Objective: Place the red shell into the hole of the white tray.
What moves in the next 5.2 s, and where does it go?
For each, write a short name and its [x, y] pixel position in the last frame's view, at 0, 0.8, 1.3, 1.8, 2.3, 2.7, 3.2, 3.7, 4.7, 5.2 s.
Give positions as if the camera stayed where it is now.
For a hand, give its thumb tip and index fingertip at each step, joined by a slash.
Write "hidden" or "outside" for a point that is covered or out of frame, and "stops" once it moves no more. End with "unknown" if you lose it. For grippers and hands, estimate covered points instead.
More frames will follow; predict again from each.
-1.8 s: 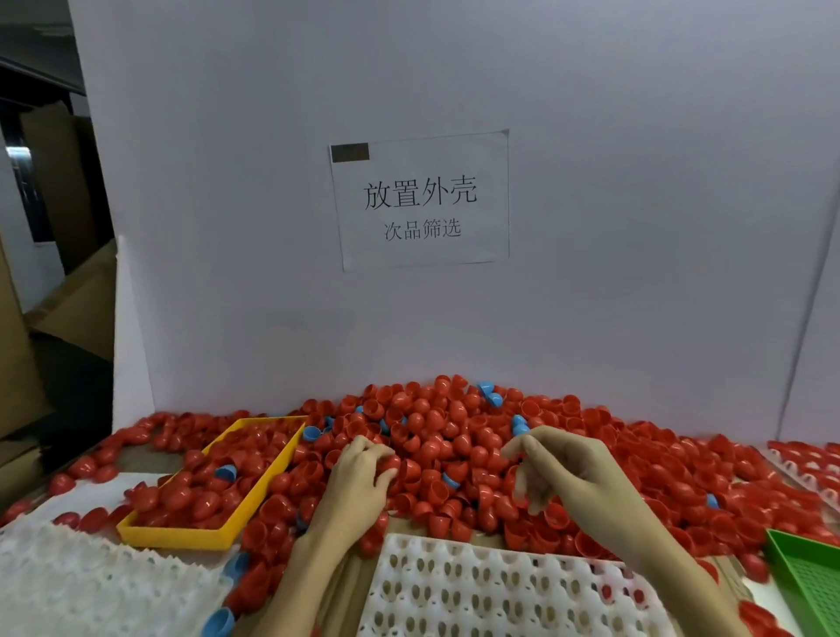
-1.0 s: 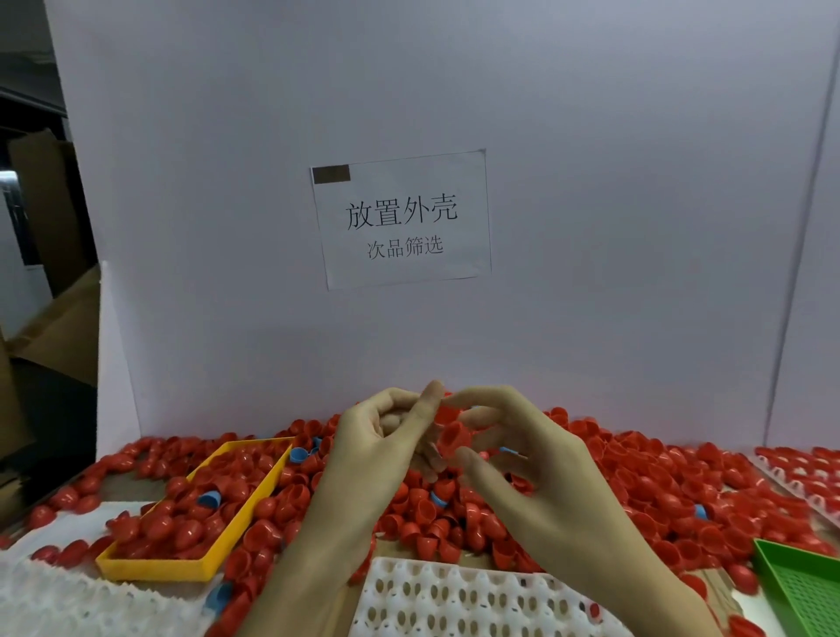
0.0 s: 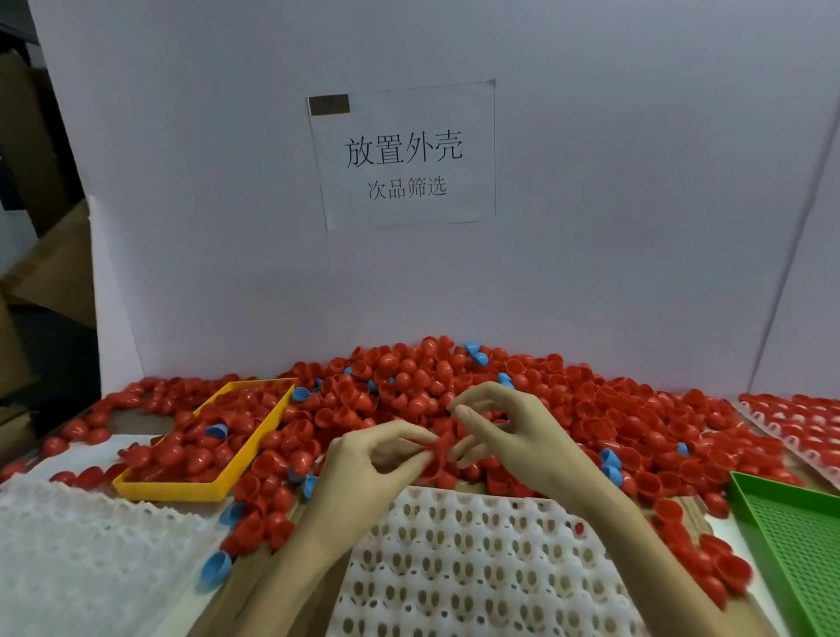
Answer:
red plastic shell: [441, 440] [379, 499] [383, 501] [382, 503] hidden hidden hidden hidden hidden hidden
red plastic shell: hidden hidden hidden [536, 451] [481, 487] [485, 503] [443, 506] [408, 502] hidden hidden
red plastic shell: hidden hidden hidden hidden hidden hidden hidden hidden [520, 451] [491, 493]
left hand: [429, 454]/[441, 438] [386, 486]/[386, 469] [384, 479]/[395, 457] [382, 472]/[383, 479] [478, 497]/[474, 434] [467, 492]/[468, 501] [443, 502]/[454, 490] [413, 496]/[416, 486] [415, 503]/[415, 502] [487, 520]/[491, 460]
right hand: [457, 410]/[450, 407] [553, 469]/[533, 468] [549, 468]/[529, 464] [544, 454]/[524, 438] [488, 492]/[467, 478] [487, 494]/[485, 461] [491, 478]/[473, 458] [521, 465]/[501, 456] [507, 451]/[507, 444] [497, 511]/[496, 495]

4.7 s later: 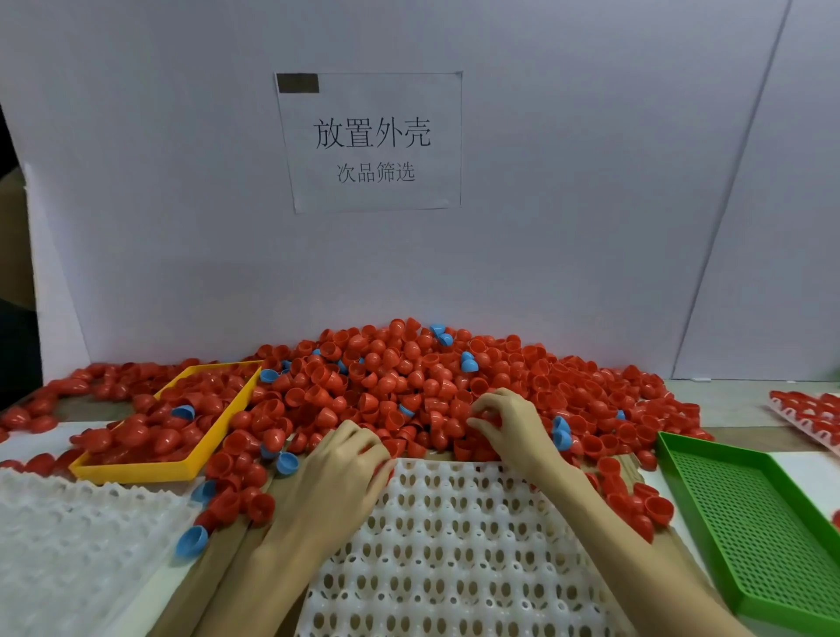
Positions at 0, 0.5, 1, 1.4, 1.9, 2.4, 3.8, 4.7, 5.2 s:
red plastic shell: [483, 420] [462, 452] [454, 456] [456, 460] [451, 475] [463, 481] [412, 473] [409, 473] hidden
red plastic shell: hidden hidden hidden hidden hidden hidden hidden [480, 441] [460, 450]
left hand: [389, 468]/[389, 467] [458, 474]/[462, 421] [453, 470]/[449, 456] [455, 473]/[454, 468] [452, 455]/[455, 471] [458, 478]/[460, 462] [412, 467]/[420, 441] [444, 468]/[450, 434] [469, 472]/[455, 454]
right hand: [472, 421]/[472, 415] [466, 468]/[464, 454] [473, 455]/[459, 427] [476, 452]/[471, 427] [464, 468]/[465, 459] [441, 509]/[456, 446] [521, 436]/[508, 423] [514, 447]/[474, 433] [484, 464]/[460, 435]

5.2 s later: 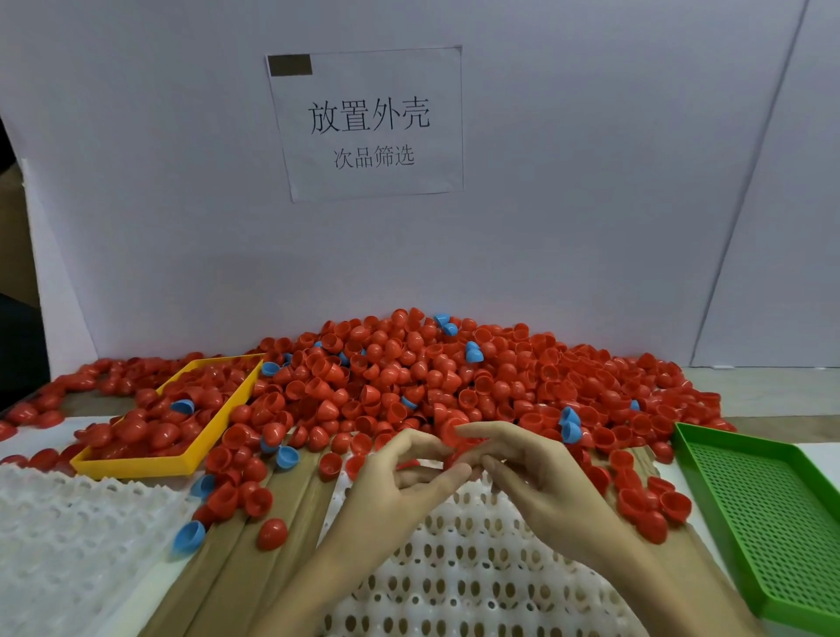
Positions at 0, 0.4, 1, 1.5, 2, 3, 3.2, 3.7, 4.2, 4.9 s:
red plastic shell: [459, 444] [429, 469] stops
red plastic shell: hidden hidden hidden hidden hidden [498, 433] [478, 443] [452, 465] [442, 478] [462, 472]
left hand: [468, 467]/[455, 448] [432, 459]/[439, 436] [441, 461]/[447, 449] [443, 475]/[445, 459] [415, 469]/[429, 454] [429, 473]/[427, 473] [449, 471]/[450, 411] [469, 482]/[456, 474] [445, 475]/[449, 445] [452, 445]/[464, 436]
right hand: [485, 458]/[460, 429] [495, 441]/[475, 430] [534, 430]/[510, 425] [538, 430]/[515, 425] [553, 426]/[532, 420] [503, 427]/[495, 435] [490, 436]/[479, 445] [467, 463]/[460, 458] [476, 450]/[464, 432] [546, 424]/[532, 407]

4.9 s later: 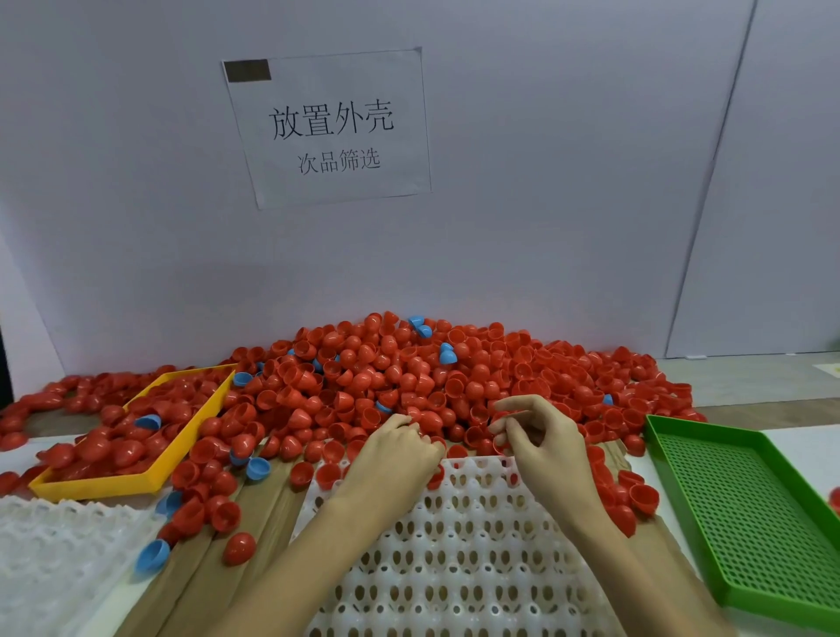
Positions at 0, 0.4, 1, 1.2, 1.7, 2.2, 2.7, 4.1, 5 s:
red plastic shell: hidden hidden hidden hidden [524, 408] [400, 467] [384, 484] [369, 476] [397, 485]
red plastic shell: hidden hidden hidden hidden hidden hidden [447, 433] [476, 463] [459, 474]
left hand: [423, 449]/[436, 439] [425, 446]/[445, 411] [385, 476]/[403, 454] [374, 476]/[385, 461] [377, 475]/[391, 467] [409, 480]/[399, 453] [379, 472]/[395, 440] [377, 500]/[402, 452] [393, 478]/[400, 470]
right hand: [515, 423]/[499, 408] [521, 420]/[504, 407] [531, 415]/[510, 400] [515, 434]/[492, 425] [508, 420]/[501, 402] [420, 473]/[416, 441] [451, 439]/[450, 413] [484, 452]/[468, 440] [444, 458]/[432, 442]

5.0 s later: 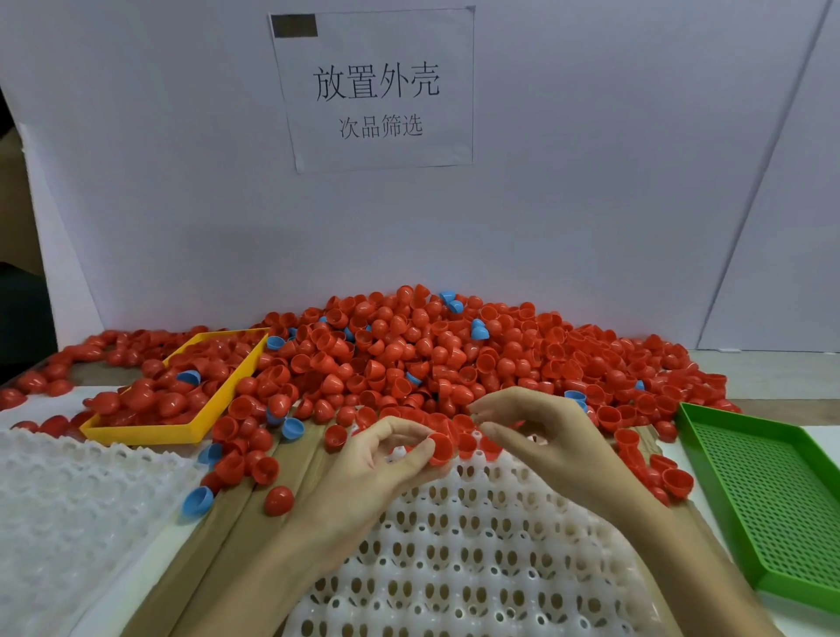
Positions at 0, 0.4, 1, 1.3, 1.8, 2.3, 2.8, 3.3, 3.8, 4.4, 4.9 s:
red plastic shell: [440, 449] [466, 426] [522, 440] [516, 446] [546, 447] stops
handful of red plastic shells: hidden hidden hidden hidden hidden hidden [441, 334] [445, 416] [399, 422] [408, 434] [413, 440]
red plastic shell: hidden hidden hidden hidden hidden hidden hidden [466, 400] [551, 399] [546, 424] [543, 431]
left hand: [436, 443]/[441, 436] [460, 465]/[454, 445] [377, 414]/[381, 417] [368, 417]/[370, 424] [420, 436]/[423, 423] [496, 383]/[497, 348] [445, 339]/[449, 329] [469, 415]/[459, 407] [403, 404]/[412, 392] [414, 414]/[422, 403] [418, 418]/[429, 412]
right hand: [485, 427]/[473, 411] [462, 453]/[462, 439] [525, 430]/[514, 420] [519, 428]/[516, 429] [527, 414]/[522, 415] [531, 407]/[524, 415] [533, 406]/[525, 413] [488, 419]/[483, 396] [571, 405]/[550, 393] [535, 428]/[528, 396] [532, 422]/[518, 395]

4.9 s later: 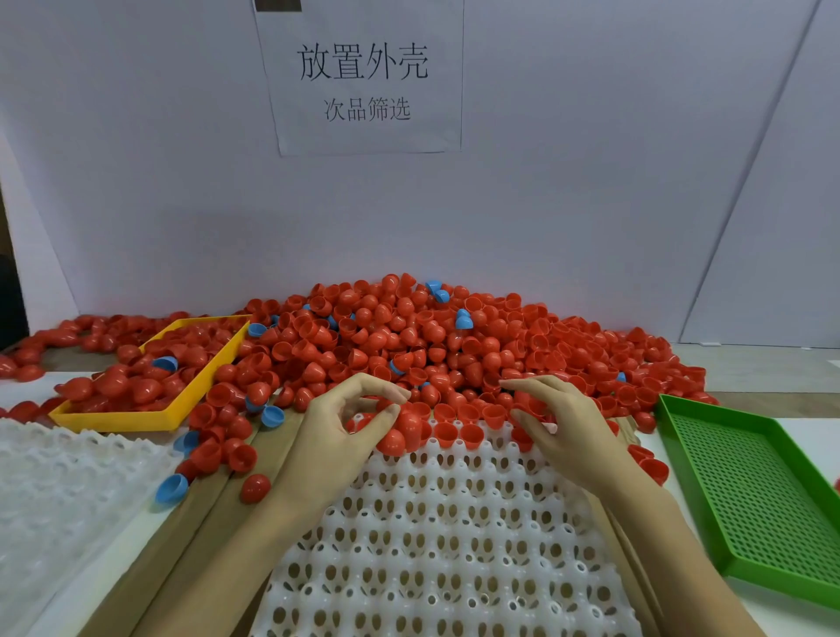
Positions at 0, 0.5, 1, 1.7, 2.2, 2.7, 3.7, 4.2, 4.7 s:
handful of red plastic shells: [391, 428] [394, 429] [413, 428] [403, 426] [378, 419] [318, 444] [328, 466] hidden hidden
red plastic shell: [524, 420] [522, 436] [524, 422] [529, 400] [549, 432] [500, 436] hidden hidden hidden
red plastic shell: hidden hidden [416, 452] [469, 489] [469, 489] [469, 489] [469, 470] [424, 448] [355, 468]
left hand: [398, 406]/[407, 400] [399, 407]/[409, 397] [420, 421]/[430, 406] [397, 393]/[423, 400] [387, 384]/[392, 373] [350, 429]/[352, 407] [345, 452]/[315, 451] [434, 435]/[431, 415] [360, 455]/[373, 447]
right hand: [513, 412]/[500, 385] [492, 435]/[484, 436] [474, 414]/[464, 391] [537, 371]/[521, 375] [539, 414]/[551, 394] [545, 396]/[541, 395] [459, 493]/[450, 471] [425, 458]/[430, 434] [482, 398]/[469, 401]

